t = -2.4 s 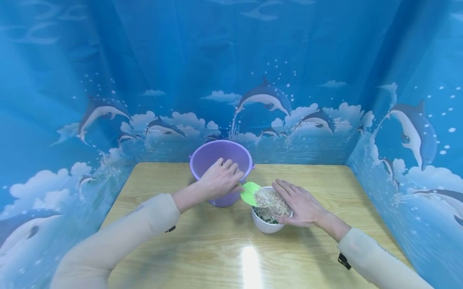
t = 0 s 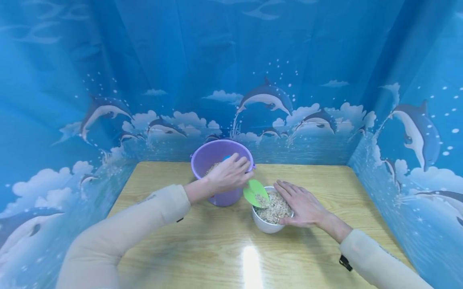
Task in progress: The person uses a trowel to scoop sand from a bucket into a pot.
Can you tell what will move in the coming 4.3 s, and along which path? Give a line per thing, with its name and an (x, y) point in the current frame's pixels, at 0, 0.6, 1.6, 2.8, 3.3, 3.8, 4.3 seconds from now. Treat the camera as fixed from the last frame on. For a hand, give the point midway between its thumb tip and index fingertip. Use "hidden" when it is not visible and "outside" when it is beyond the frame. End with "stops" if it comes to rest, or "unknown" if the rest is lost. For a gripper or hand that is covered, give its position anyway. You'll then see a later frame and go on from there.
green trowel with blue-tipped handle: (250, 187) (247, 182) (243, 180) (230, 171) (223, 167) (216, 163) (216, 162)
left hand: (248, 179) (247, 173) (237, 175) (219, 168) (214, 163) (207, 159) (208, 157)
right hand: (276, 203) (275, 202) (276, 202) (265, 183) (254, 173) (245, 165) (244, 160)

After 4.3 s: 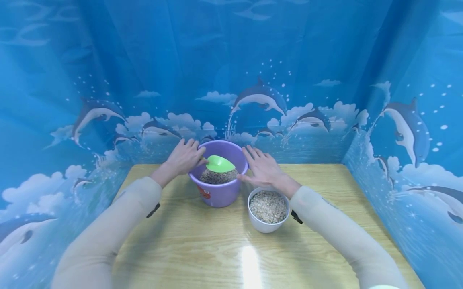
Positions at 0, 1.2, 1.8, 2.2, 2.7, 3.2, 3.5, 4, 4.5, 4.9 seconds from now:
green trowel with blue-tipped handle: (211, 163) (206, 161) (202, 163) (204, 166) (207, 167) (209, 168) (208, 168) (210, 170) (215, 172) (216, 166)
left hand: (203, 158) (199, 152) (198, 154) (201, 156) (205, 157) (208, 160) (208, 160) (210, 165) (213, 166) (213, 161)

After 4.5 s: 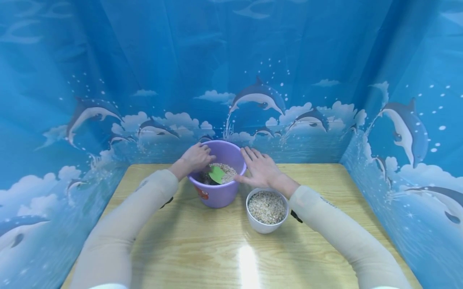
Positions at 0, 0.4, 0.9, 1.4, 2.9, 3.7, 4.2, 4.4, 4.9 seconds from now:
green trowel with blue-tipped handle: (213, 172) (214, 167) (211, 164) (210, 163) (216, 165) (229, 173) (236, 180) (237, 182) (238, 184)
left hand: (211, 166) (211, 161) (205, 161) (203, 161) (209, 162) (222, 168) (229, 176) (231, 178) (233, 180)

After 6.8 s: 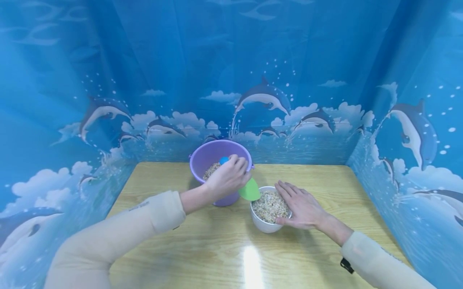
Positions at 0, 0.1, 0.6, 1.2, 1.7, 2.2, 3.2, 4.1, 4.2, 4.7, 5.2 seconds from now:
green trowel with blue-tipped handle: (245, 185) (245, 186) (242, 183) (235, 179) (229, 173) (221, 164) (218, 163) (216, 165) (215, 164) (219, 167) (223, 168)
left hand: (243, 171) (243, 171) (238, 177) (229, 174) (222, 168) (212, 162) (212, 160) (212, 158) (211, 157) (213, 158) (220, 163)

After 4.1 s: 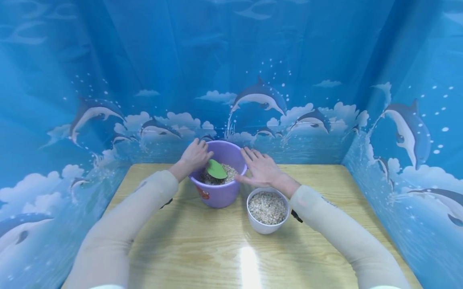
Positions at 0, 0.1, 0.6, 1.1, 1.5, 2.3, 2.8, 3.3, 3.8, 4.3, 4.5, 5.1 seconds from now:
green trowel with blue-tipped handle: (212, 166) (211, 165) (215, 168) (220, 169) (220, 169) (214, 163) (213, 164) (212, 165) (216, 167) (223, 174) (225, 177) (230, 187)
left hand: (207, 159) (206, 158) (209, 159) (216, 164) (215, 164) (208, 160) (204, 162) (204, 164) (208, 166) (215, 170) (218, 172) (225, 181)

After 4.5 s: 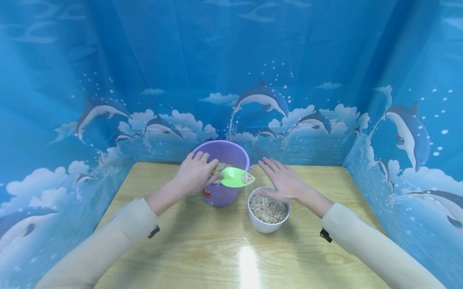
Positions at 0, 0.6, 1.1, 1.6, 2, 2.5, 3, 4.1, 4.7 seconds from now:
green trowel with blue-tipped handle: (226, 176) (231, 186) (236, 193) (235, 196) (237, 194) (239, 193) (241, 193) (232, 180) (218, 168)
left hand: (219, 171) (226, 180) (231, 186) (228, 191) (229, 190) (230, 184) (230, 183) (224, 176) (208, 166)
right hand: (258, 176) (266, 192) (269, 199) (269, 200) (269, 201) (269, 201) (269, 201) (270, 198) (262, 184)

